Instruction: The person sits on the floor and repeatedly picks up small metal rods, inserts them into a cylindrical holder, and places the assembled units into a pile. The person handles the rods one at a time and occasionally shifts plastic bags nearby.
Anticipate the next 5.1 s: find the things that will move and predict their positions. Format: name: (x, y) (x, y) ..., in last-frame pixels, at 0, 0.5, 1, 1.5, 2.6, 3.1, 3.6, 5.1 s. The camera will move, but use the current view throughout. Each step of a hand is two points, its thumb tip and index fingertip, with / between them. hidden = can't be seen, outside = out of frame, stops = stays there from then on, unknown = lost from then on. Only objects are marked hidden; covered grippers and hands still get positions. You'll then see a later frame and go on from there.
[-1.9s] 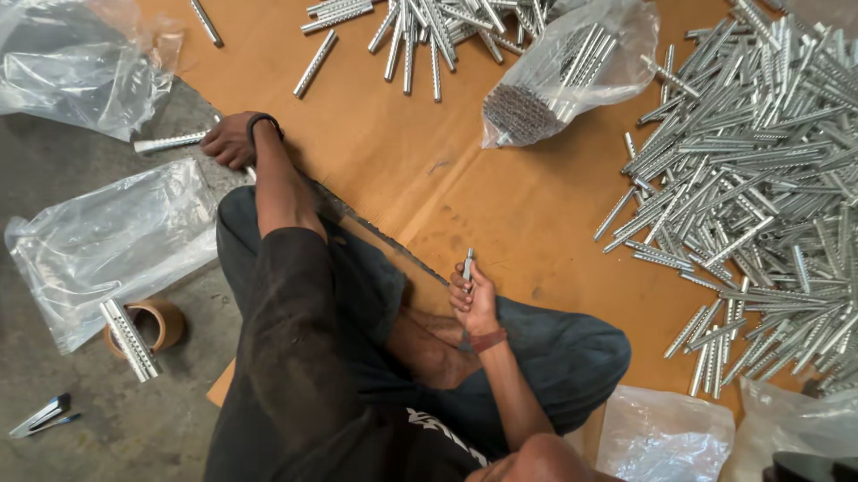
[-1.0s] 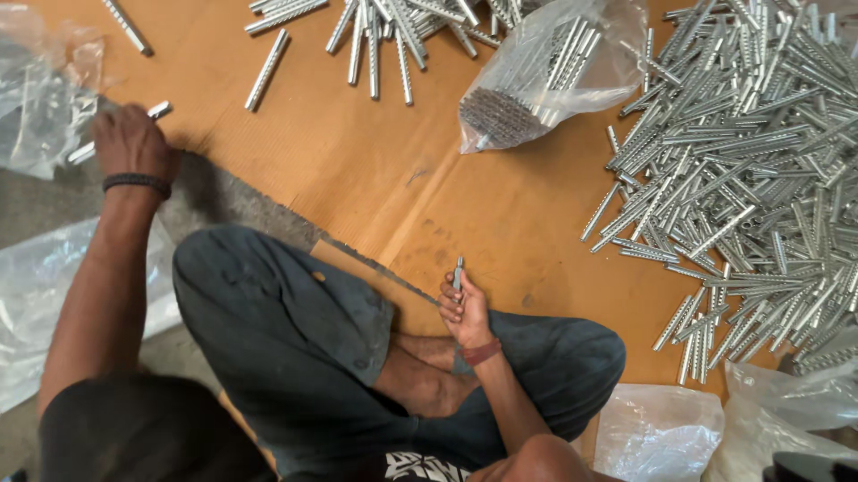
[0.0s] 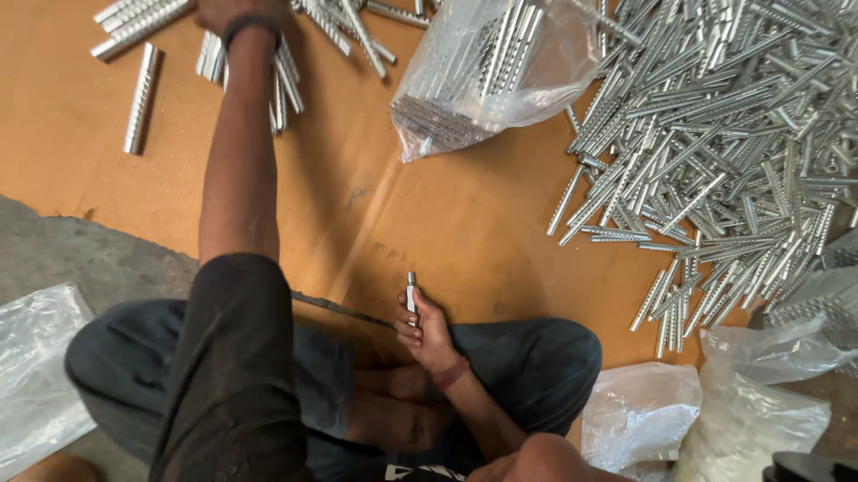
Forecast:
small cylindrical metal tool: (410, 295) (416, 289) (436, 302) (440, 298) (403, 325) (405, 301) stops
bunch of perforated metal rods: (255, 64) (272, 191) (295, 219) (292, 205) stops
perforated metal rod: hidden hidden (366, 234) (409, 244) (378, 205) hidden hidden hidden
perforated metal rod: hidden hidden hidden hidden hidden (357, 227) (386, 238) hidden
left hand: outside (299, 174)/(260, 117) (305, 194)/(299, 183) (419, 279)/(420, 269) (401, 195)/(403, 206) unknown
right hand: (417, 290)/(404, 302) (422, 282)/(411, 294) (440, 297)/(427, 309) (437, 304)/(425, 305) (411, 316)/(398, 336) (412, 294)/(400, 310) (410, 308)/(400, 319) (413, 292)/(405, 310)

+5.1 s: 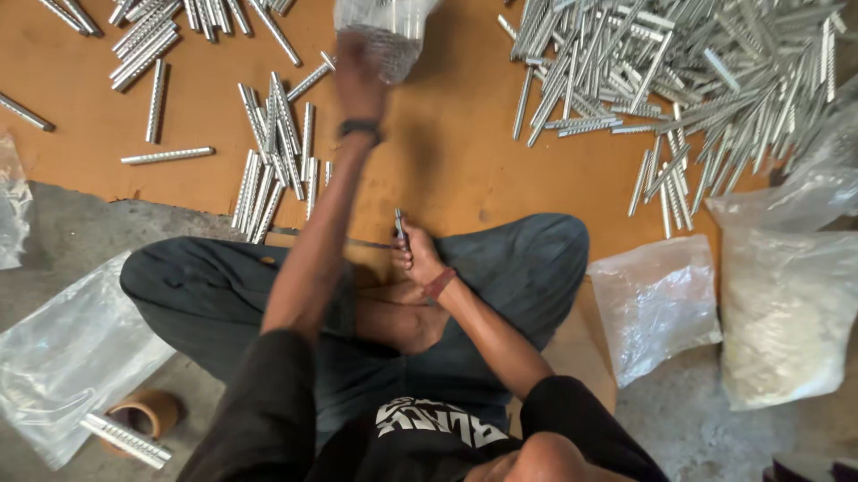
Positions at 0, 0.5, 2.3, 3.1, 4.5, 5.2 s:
small cylindrical metal tool: (399, 228) (397, 219) (390, 228) (384, 214) (394, 228) (385, 222)
perforated metal rod: (327, 177) (359, 160) hidden hidden hidden hidden
perforated metal rod: hidden hidden hidden (315, 191) (311, 177) (345, 176)
left hand: (380, 64)/(362, 47) (360, 179)/(355, 163) (402, 45)/(390, 29) (346, 152)/(356, 161) (317, 183)/(301, 178) (336, 167)/(346, 168)
right hand: (404, 220)/(400, 236) (401, 217)/(397, 233) (394, 222)/(390, 239) (386, 216)/(390, 229) (396, 217)/(391, 235) (386, 226)/(392, 234)

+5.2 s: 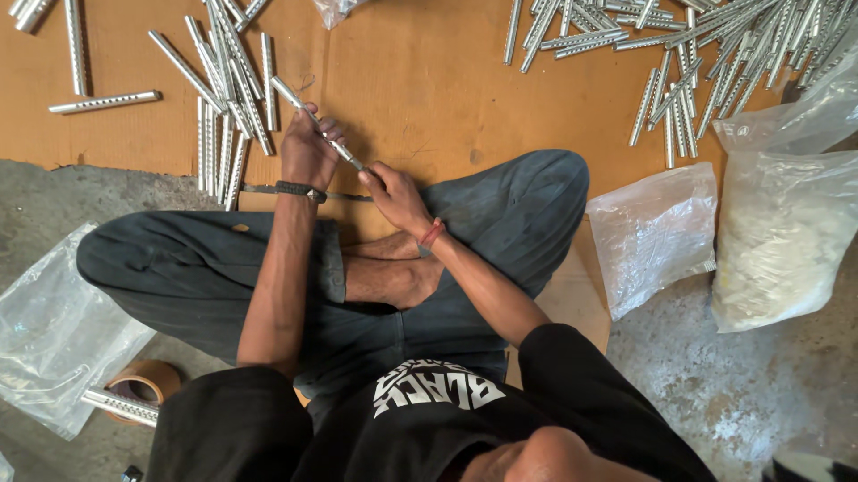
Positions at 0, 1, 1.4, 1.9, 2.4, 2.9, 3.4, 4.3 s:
small cylindrical metal tool: (363, 170) (381, 178) (375, 178) (373, 156) (383, 171) (377, 181) (387, 172) (357, 181)
perforated metal rod: (268, 82) (268, 82) (285, 91) (321, 128) (338, 131) (378, 88) hidden hidden
left hand: (301, 109)/(313, 109) outside (287, 95)/(278, 81) (340, 140)/(346, 130) (361, 148)/(360, 150) (396, 105)/(393, 104) unknown
right hand: (365, 175)/(373, 183) (386, 165)/(381, 183) (375, 163)/(371, 184) (375, 159)/(377, 172) (378, 170)/(385, 183) (382, 168)/(376, 191) (389, 159)/(382, 181) (355, 185)/(365, 199)

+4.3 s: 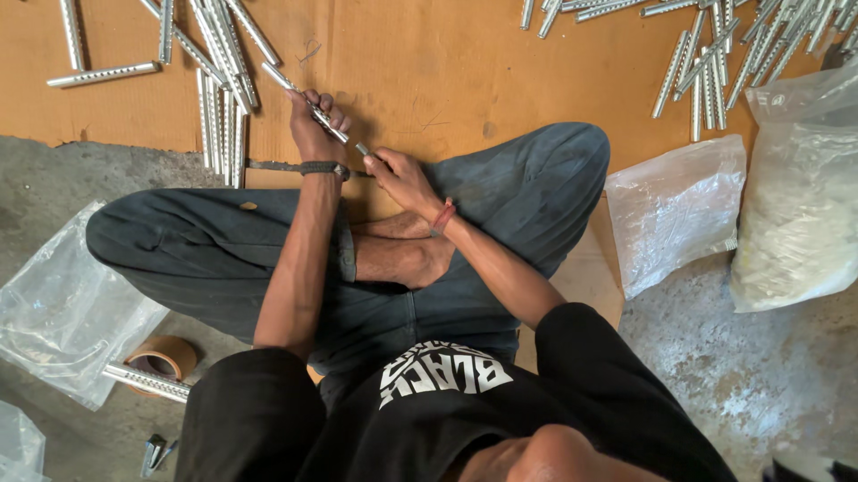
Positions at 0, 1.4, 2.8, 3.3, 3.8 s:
small cylindrical metal tool: (369, 155) (378, 157) (383, 169) (369, 170) (366, 168)
perforated metal rod: hidden hidden (334, 117) (401, 13) hidden
right hand: (367, 159)/(376, 174) (381, 147)/(378, 169) (378, 156)/(380, 177) (371, 156)/(369, 181) (368, 155)/(364, 177)

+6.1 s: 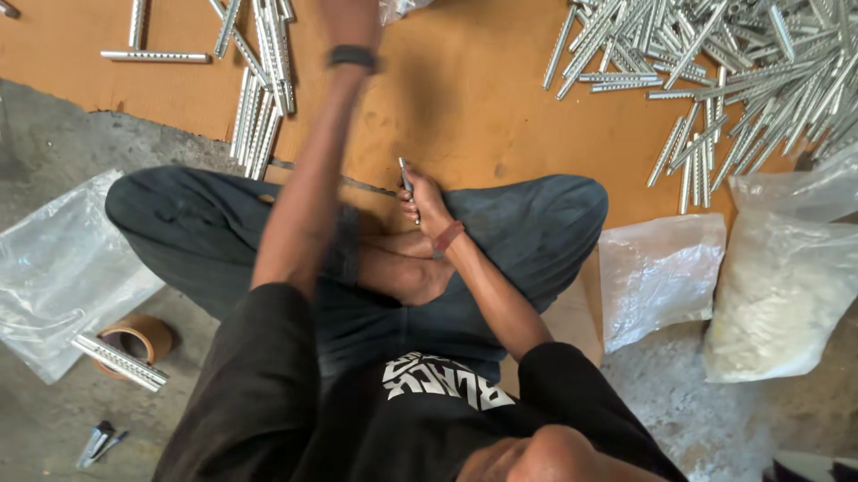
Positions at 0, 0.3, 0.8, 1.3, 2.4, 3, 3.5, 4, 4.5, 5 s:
small cylindrical metal tool: (405, 178) (406, 178) (398, 168) (394, 186) (396, 166) (399, 174) (420, 157) (426, 163) (404, 182) (393, 170)
perforated metal rod: hidden hidden (357, 114) (339, 110) hidden hidden hidden hidden hidden hidden
perforated metal rod: hidden hidden hidden hidden (328, 83) (358, 111) (365, 122) (365, 122) (365, 127) (434, 95)
left hand: outside (278, 39)/(273, 36) (352, 98)/(364, 108) (342, 101)/(348, 118) (328, 71)/(331, 72) (343, 88)/(358, 95) (392, 138)/(385, 133) (390, 135)/(387, 131) (380, 150)/(376, 141) (453, 108)/(441, 97)
right hand: (409, 168)/(402, 185) (407, 165)/(401, 183) (395, 171)/(397, 185) (401, 180)/(390, 196) (399, 166)/(394, 183) (393, 171)/(398, 176) (417, 159)/(417, 158) (420, 165)/(424, 161) (408, 171)/(397, 188) (398, 171)/(397, 181)

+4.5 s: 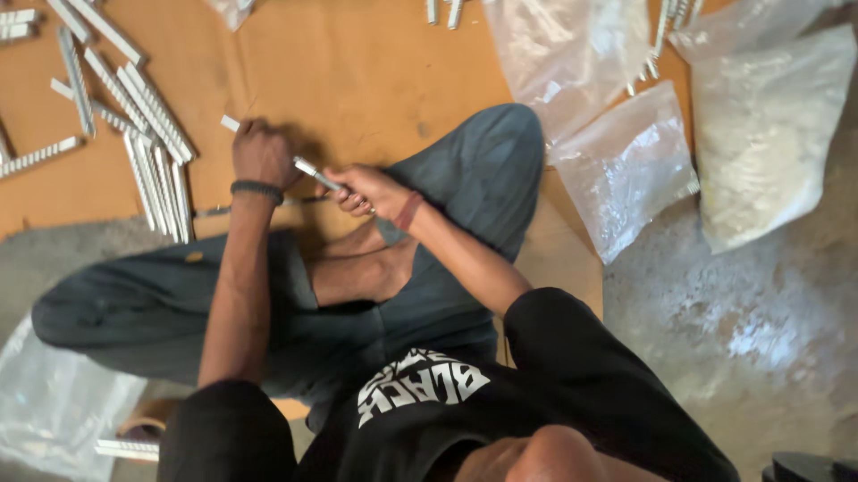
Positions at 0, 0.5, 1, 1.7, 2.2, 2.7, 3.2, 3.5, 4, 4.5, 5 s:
small cylindrical metal tool: (330, 183) (317, 175) (317, 174) (314, 163) (320, 175) (315, 184) (329, 171) (313, 171) (306, 161) (323, 170) (329, 184)
perforated metal rod: (268, 145) (317, 82) hidden hidden hidden hidden hidden hidden hidden hidden hidden
perforated metal rod: hidden hidden hidden (255, 133) (256, 133) (208, 147) hidden hidden hidden hidden hidden
perforated metal rod: hidden hidden hidden (164, 112) (164, 112) (164, 112) (164, 112) (193, 112) (237, 114) (240, 132) (254, 122)
left hand: (295, 160)/(286, 153) (342, 88)/(328, 81) unknown
right hand: (329, 171)/(325, 193) (321, 174)/(329, 184) (321, 176)/(331, 186) (316, 171)/(322, 179) (314, 176)/(321, 183) (318, 191)/(325, 191) (324, 174)/(335, 191) (309, 174)/(321, 187) (307, 167)/(316, 177) (309, 172)/(316, 171) (326, 171)/(324, 188)

